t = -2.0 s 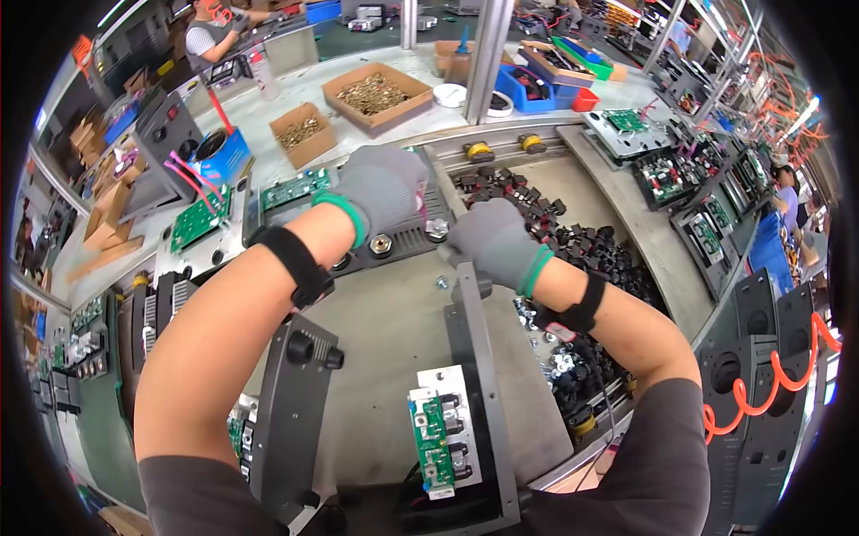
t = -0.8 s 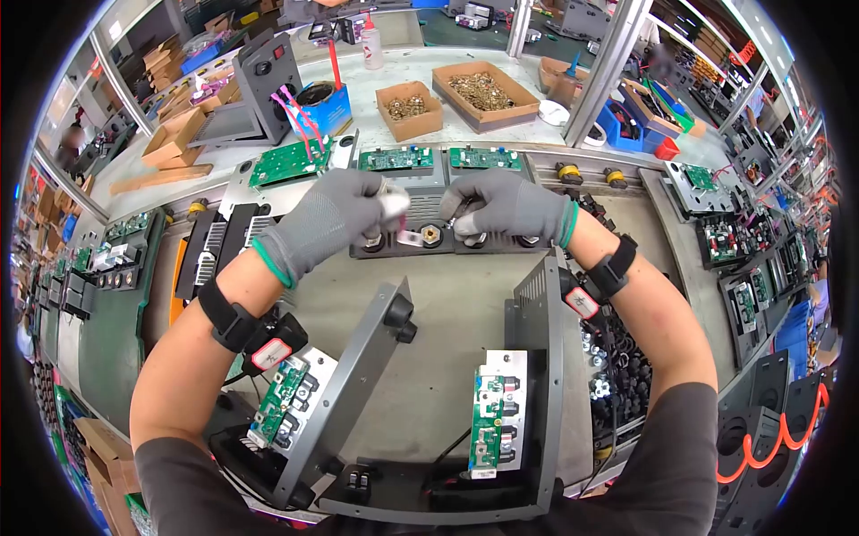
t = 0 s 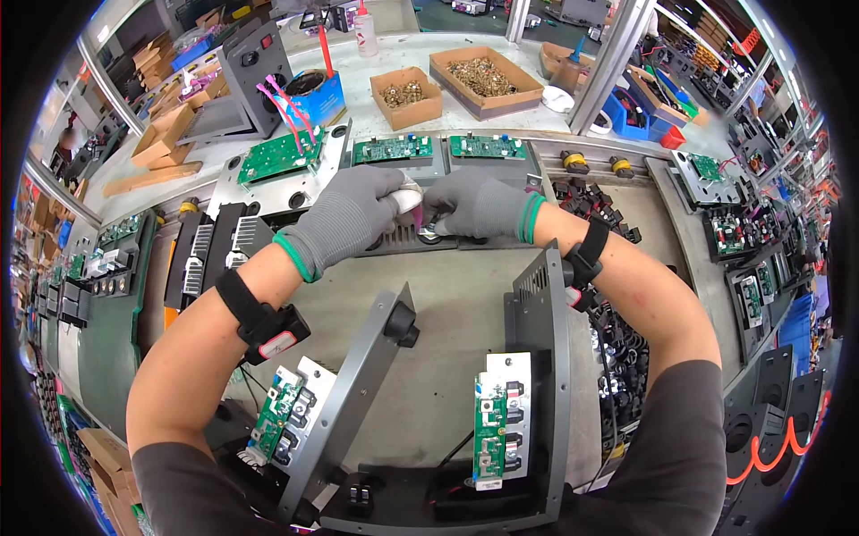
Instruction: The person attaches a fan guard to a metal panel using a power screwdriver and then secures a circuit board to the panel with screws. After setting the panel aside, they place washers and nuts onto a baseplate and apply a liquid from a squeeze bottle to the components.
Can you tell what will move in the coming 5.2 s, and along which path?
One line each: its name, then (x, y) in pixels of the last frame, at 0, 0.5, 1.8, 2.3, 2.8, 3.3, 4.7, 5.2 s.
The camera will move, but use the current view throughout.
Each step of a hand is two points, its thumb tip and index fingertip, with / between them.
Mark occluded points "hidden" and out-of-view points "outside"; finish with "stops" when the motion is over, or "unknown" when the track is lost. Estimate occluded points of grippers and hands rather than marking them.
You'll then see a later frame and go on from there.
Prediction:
gray L-shaped metal panel with fan and circuit board: (333, 409) (333, 409) (333, 409) (333, 409) (333, 409) (333, 409) (333, 409) (316, 422)
gray L-shaped metal panel with fan and circuit board: (530, 422) (530, 422) (530, 422) (530, 422) (530, 422) (530, 422) (530, 422) (569, 472)
left hand: (405, 199)/(402, 198) (410, 194)/(412, 200) (406, 199)/(401, 202) (403, 196)/(404, 193) (411, 202)/(404, 200) (404, 193)/(404, 188) (288, 535)/(258, 490) (314, 528)/(280, 491)
right hand: (437, 232)/(431, 213) (437, 232)/(433, 221) (439, 242)/(440, 222) (431, 242)/(432, 223) (437, 234)/(435, 222) (430, 238)/(433, 219) (563, 470)/(612, 376) (591, 479)/(600, 444)

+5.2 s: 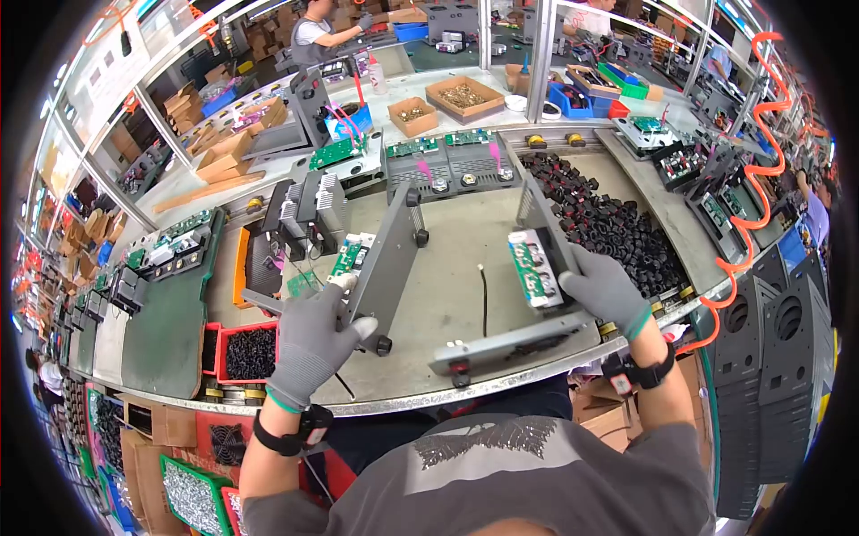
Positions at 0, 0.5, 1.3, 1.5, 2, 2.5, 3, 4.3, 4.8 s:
gray L-shaped metal panel with fan and circuit board: (373, 279) (388, 279) (389, 313) (387, 315) (381, 295) (368, 275) (368, 272) (400, 303) (400, 303)
gray L-shaped metal panel with fan and circuit board: (550, 288) (561, 288) (518, 231) (508, 225) (510, 229) (504, 260) (512, 279) (528, 275) (521, 273)
left hand: (368, 327)/(352, 283) (396, 324)/(381, 292) (352, 302)/(348, 286) (351, 286)/(347, 272) (346, 290)/(342, 281) (339, 286)/(340, 278) (369, 315)/(344, 269) (438, 412)/(442, 394) (343, 370)/(315, 341)
right hand: (562, 276)/(564, 262) (574, 289)/(572, 260) (534, 243)/(518, 220) (531, 242)/(518, 223) (529, 237)/(513, 217) (517, 290)/(513, 263) (521, 302)/(512, 275) (551, 332)/(563, 304) (539, 329)/(557, 303)

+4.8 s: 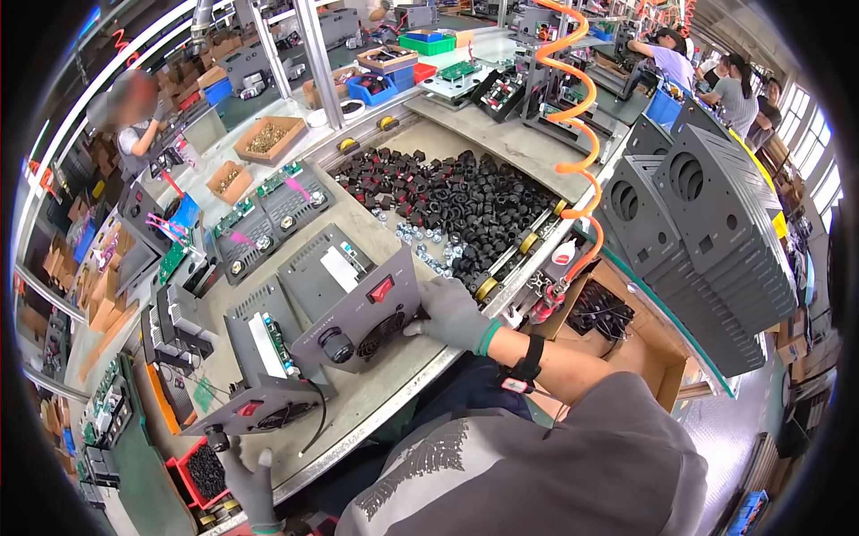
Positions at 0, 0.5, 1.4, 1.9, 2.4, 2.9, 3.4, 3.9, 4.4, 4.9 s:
gray L-shaped metal panel with fan and circuit board: (268, 375) (281, 349) (280, 355) (280, 355) (280, 355) (280, 355) (280, 358) (239, 403) (263, 392) (267, 373)
gray L-shaped metal panel with fan and circuit board: (349, 295) (355, 276) (356, 292) (356, 292) (356, 292) (356, 292) (355, 284) (334, 273) (325, 305) (330, 295)
left hand: (267, 452)/(234, 438) (304, 409)/(280, 400) (234, 469)/(220, 466) (233, 474)/(227, 468) (232, 473)/(227, 468) (242, 469)/(228, 465) (291, 414)/(275, 402) (294, 428)/(283, 440) (254, 428)/(232, 419) (280, 461)/(271, 453)
right hand: (407, 331)/(414, 296) (415, 309)/(424, 276) (432, 339)/(432, 306) (435, 334)/(432, 314) (438, 334)/(433, 313) (431, 346)/(425, 323) (404, 311)/(395, 273) (372, 328)/(374, 295) (382, 283)/(368, 260) (419, 263)/(436, 265)

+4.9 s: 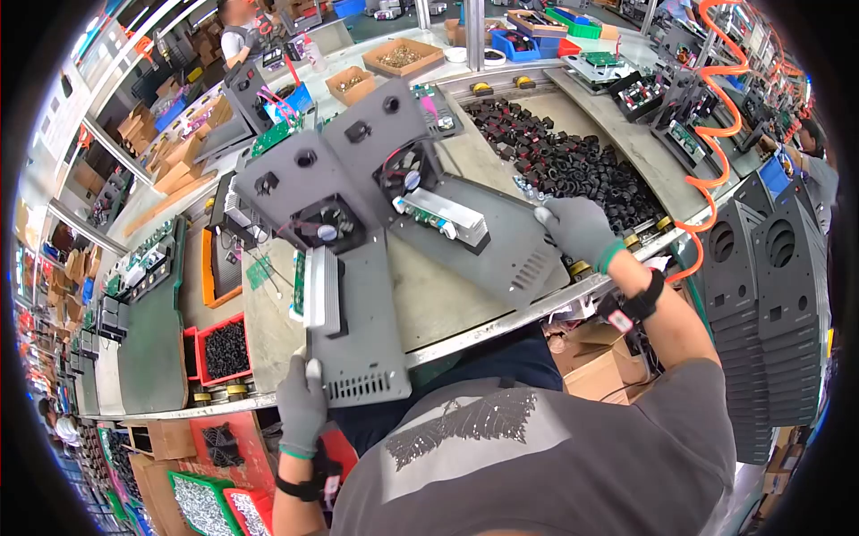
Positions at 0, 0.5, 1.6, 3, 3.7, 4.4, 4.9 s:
gray L-shaped metal panel with fan and circuit board: (342, 268) (336, 232) (337, 224) stops
gray L-shaped metal panel with fan and circuit board: (436, 214) (426, 205) stops
white squeeze bottle: (656, 265) (656, 265) (731, 255) (453, 106) (439, 89) (452, 85) (336, 118)
left hand: (316, 361)/(309, 350) (322, 316)/(308, 300) (319, 320)/(306, 308) stops
right hand: (536, 215)/(549, 224) (515, 256)/(526, 258) (725, 275)/(713, 236) (445, 104)/(444, 104) (427, 91)/(442, 80) (443, 90)/(451, 73) (320, 128)/(334, 109)

